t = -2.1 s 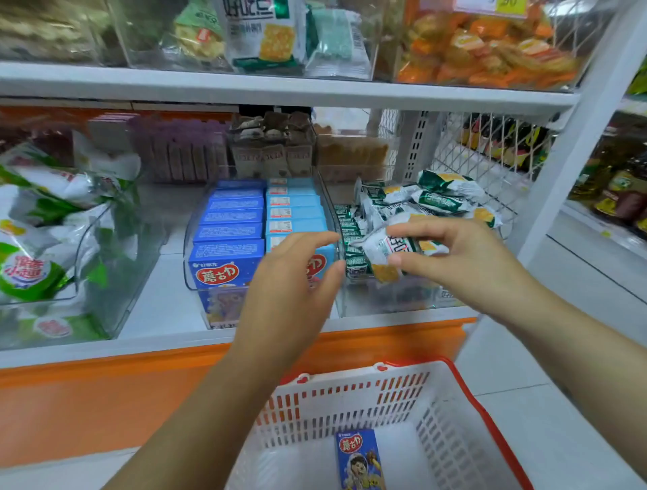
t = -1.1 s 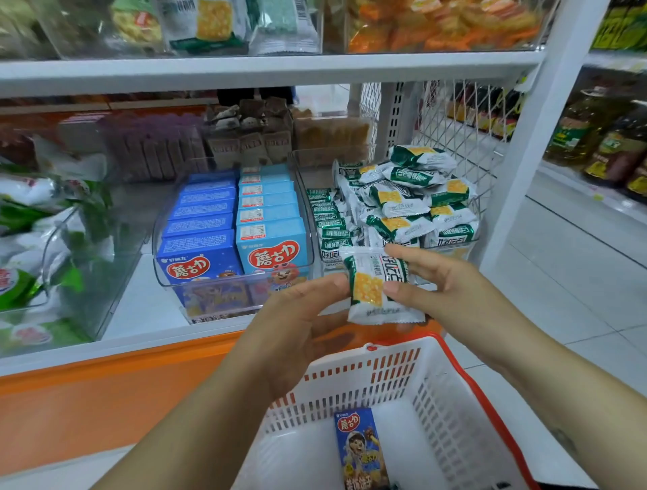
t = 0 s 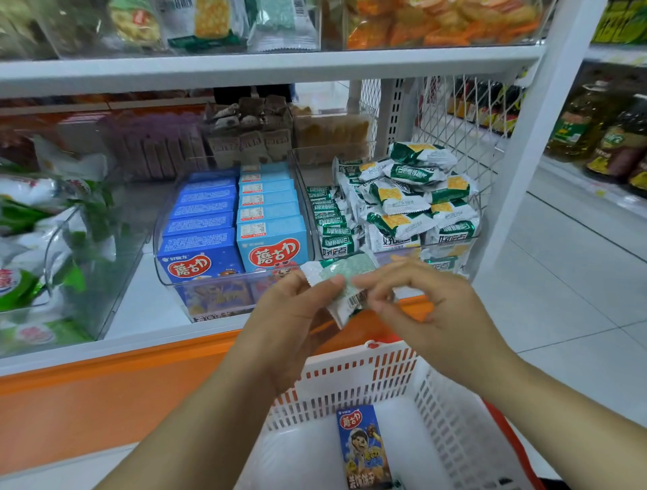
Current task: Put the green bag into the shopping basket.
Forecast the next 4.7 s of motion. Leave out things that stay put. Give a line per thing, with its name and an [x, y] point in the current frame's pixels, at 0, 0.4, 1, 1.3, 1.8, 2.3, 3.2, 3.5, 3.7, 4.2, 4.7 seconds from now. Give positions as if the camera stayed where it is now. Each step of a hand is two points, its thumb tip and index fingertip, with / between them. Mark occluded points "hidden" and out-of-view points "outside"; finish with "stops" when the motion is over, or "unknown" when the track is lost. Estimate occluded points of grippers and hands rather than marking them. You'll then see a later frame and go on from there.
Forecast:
green and white cracker packet: [344, 284] [360, 285] [371, 270] [409, 234] [485, 168] [447, 159] stops
green and white cracker packet: [337, 247] [337, 247] [337, 247] [337, 247] [337, 247] [337, 247] [337, 247] [337, 247] [335, 240] [331, 223] [326, 199]
left hand: [346, 277]/[351, 271] [343, 279]/[353, 271] [347, 271]/[341, 262] [352, 253]/[359, 242] [427, 165]/[435, 123] [423, 161]/[413, 137] [368, 177]/[371, 160] [292, 221]/[289, 212] [275, 238]/[278, 220] [276, 238]/[281, 212] [293, 229]/[293, 200]
right hand: [366, 298]/[362, 296] [391, 269]/[377, 272] [383, 273]/[374, 250] [419, 248]/[415, 218] [493, 182]/[498, 155] [470, 165]/[467, 143] [430, 176]/[429, 148] [325, 233]/[318, 197] [304, 268]/[315, 239] [299, 290]/[312, 271] [342, 205]/[324, 176]

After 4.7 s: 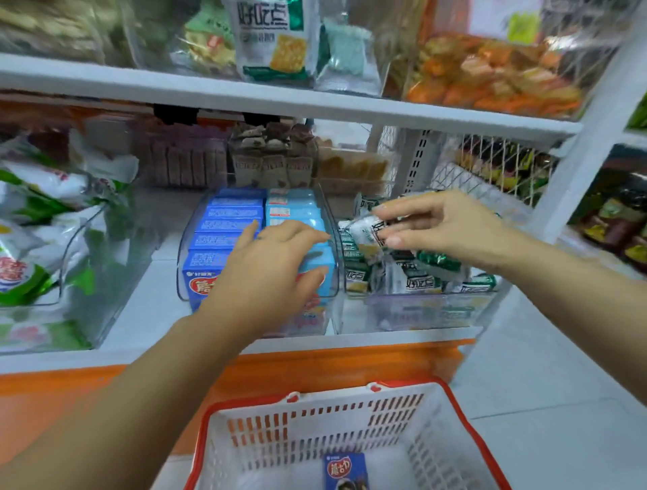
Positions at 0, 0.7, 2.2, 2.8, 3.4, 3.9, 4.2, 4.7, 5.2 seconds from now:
green and white cracker packet: [368, 237] [381, 327] outside [338, 355] [339, 316] [393, 390] [395, 399] [367, 389] [397, 365]
green and white cracker packet: hidden hidden outside [457, 306] [422, 251] [434, 254] stops
left hand: [327, 261]/[329, 231] [388, 332]/[383, 307] outside/[303, 477] [348, 353]/[339, 353] [348, 312]/[338, 307] [402, 383]/[399, 377] [397, 377]/[393, 390] [347, 349]/[362, 358] [362, 390]/[362, 373]
right hand: [389, 247]/[368, 215] [413, 320]/[401, 300] outside [467, 323]/[475, 321] [428, 271]/[421, 254] [397, 369]/[377, 358] [402, 371]/[382, 373] [373, 401]/[360, 386] [413, 370]/[388, 373]

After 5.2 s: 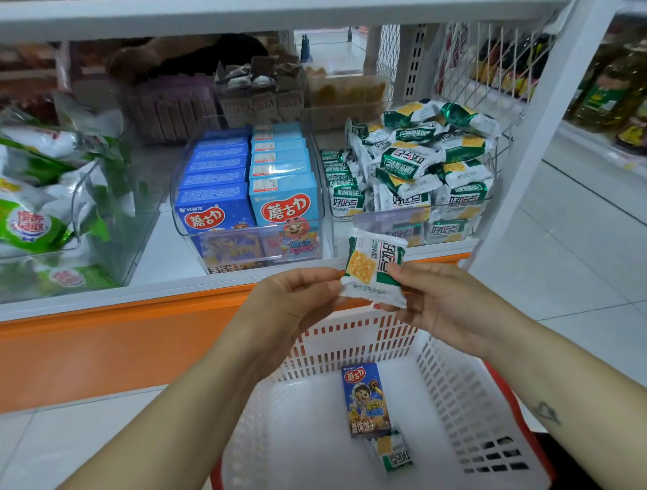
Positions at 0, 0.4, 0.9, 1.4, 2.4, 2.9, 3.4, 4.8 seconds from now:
green and white cracker packet: [374, 268] [360, 286] [355, 288] [358, 263] [517, 165] [517, 164] [433, 231] [353, 211]
green and white cracker packet: [407, 160] [407, 160] [407, 160] [407, 160] [398, 158] [378, 140] [403, 170] [403, 170]
left hand: [339, 288]/[343, 278] [338, 261]/[362, 281] [347, 292]/[355, 269] [357, 251]/[337, 241] [422, 140]/[365, 135] [397, 127]/[360, 113] [453, 193]/[439, 195] [364, 211]/[357, 194]
right hand: [387, 269]/[368, 277] [368, 295]/[352, 268] [381, 272]/[374, 279] [384, 275]/[376, 231] [529, 161]/[519, 154] [520, 176]/[515, 156] [439, 221]/[434, 191] [410, 207]/[397, 173]

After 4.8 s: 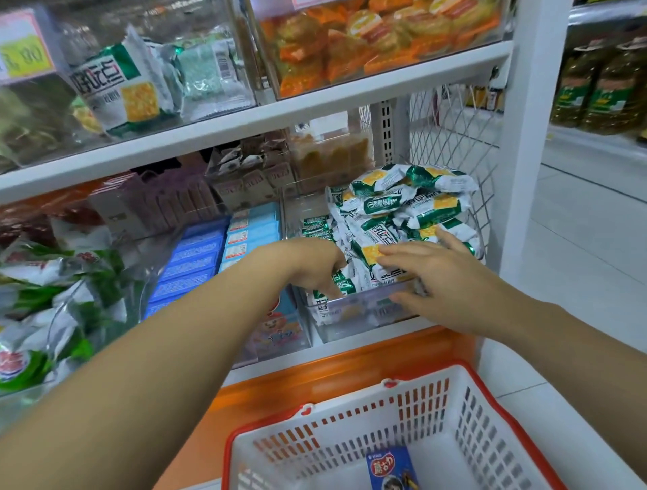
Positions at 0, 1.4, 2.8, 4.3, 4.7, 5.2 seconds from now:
green and white cracker packet: [332, 293] [336, 313] stops
green and white cracker packet: hidden [331, 266] [319, 414] [301, 422] [309, 423] [311, 431]
left hand: [343, 292]/[336, 270] [324, 257]/[322, 250] [290, 382]/[294, 397] [281, 402]/[293, 406] [311, 424]/[290, 361] [296, 419]/[310, 393]
right hand: [385, 288]/[367, 250] [383, 283]/[367, 248] [368, 369]/[368, 389] [366, 382]/[363, 382] [363, 384]/[360, 351] [373, 384]/[364, 354]

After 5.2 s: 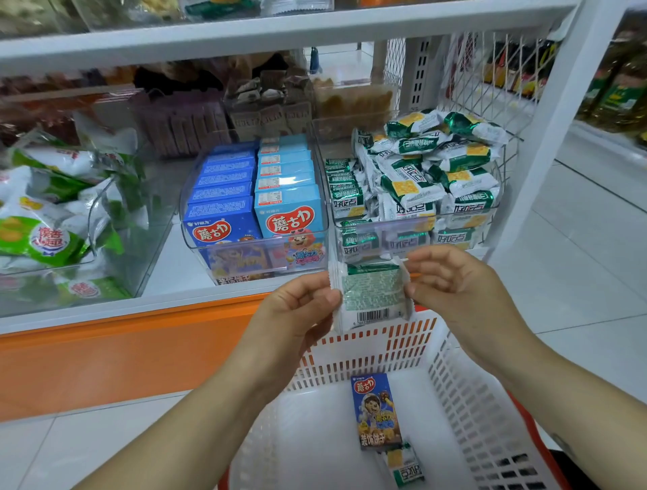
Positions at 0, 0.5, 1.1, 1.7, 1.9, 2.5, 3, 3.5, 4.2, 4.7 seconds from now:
green and white cracker packet: [372, 292] [362, 282] [392, 197] [360, 188] [358, 213] [355, 222] [355, 228] stops
green and white cracker packet: [349, 207] [349, 207] hidden hidden hidden hidden [346, 198] [352, 192] [377, 194] [375, 271]
left hand: [341, 299]/[350, 285] [331, 291]/[343, 274] [393, 211]/[398, 188] [350, 194]/[348, 177] [351, 210]/[341, 193] [354, 214]/[351, 210] [359, 194]/[352, 186] [351, 187]/[342, 174] [373, 174]/[377, 171] [341, 267]/[362, 266]
right hand: [401, 286]/[402, 258] [373, 324]/[360, 269] [398, 191]/[406, 194] [411, 193]/[400, 175] [411, 193]/[400, 174] [411, 194]/[400, 176] [412, 194]/[399, 176] [412, 196]/[399, 177] [415, 192]/[410, 169] [398, 273]/[410, 280]

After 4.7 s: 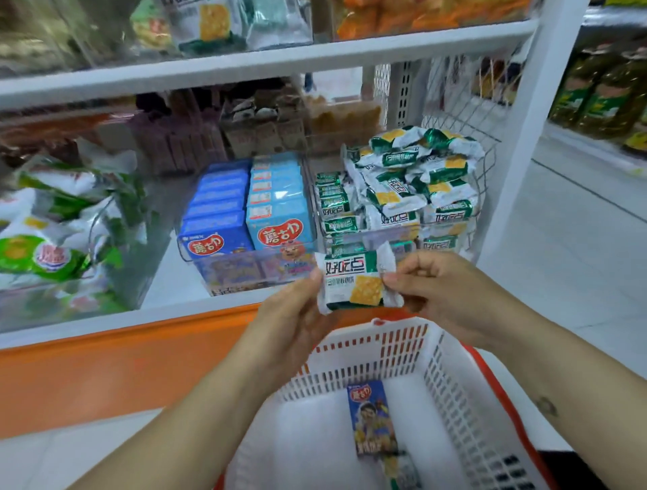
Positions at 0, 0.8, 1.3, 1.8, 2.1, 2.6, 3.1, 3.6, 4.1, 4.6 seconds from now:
green and white cracker packet: [357, 279] [349, 298] [345, 302] [354, 292] [350, 282] [328, 297] [333, 292] [336, 295] [358, 234] [339, 162]
left hand: [325, 276]/[344, 274] [316, 302]/[318, 309] [311, 303]/[315, 313] [320, 320]/[329, 293] [300, 277]/[329, 301] [315, 306]/[316, 273] [320, 299]/[308, 271] [324, 296]/[314, 274] [363, 242]/[362, 211] [338, 165]/[330, 152]
right hand: [378, 280]/[389, 286] [376, 305]/[380, 301] [373, 274]/[364, 290] [371, 295]/[365, 293] [370, 295]/[376, 279] [358, 301]/[353, 298] [368, 288]/[360, 299] [349, 319]/[340, 276] [365, 216]/[373, 238] [388, 192]/[379, 187]

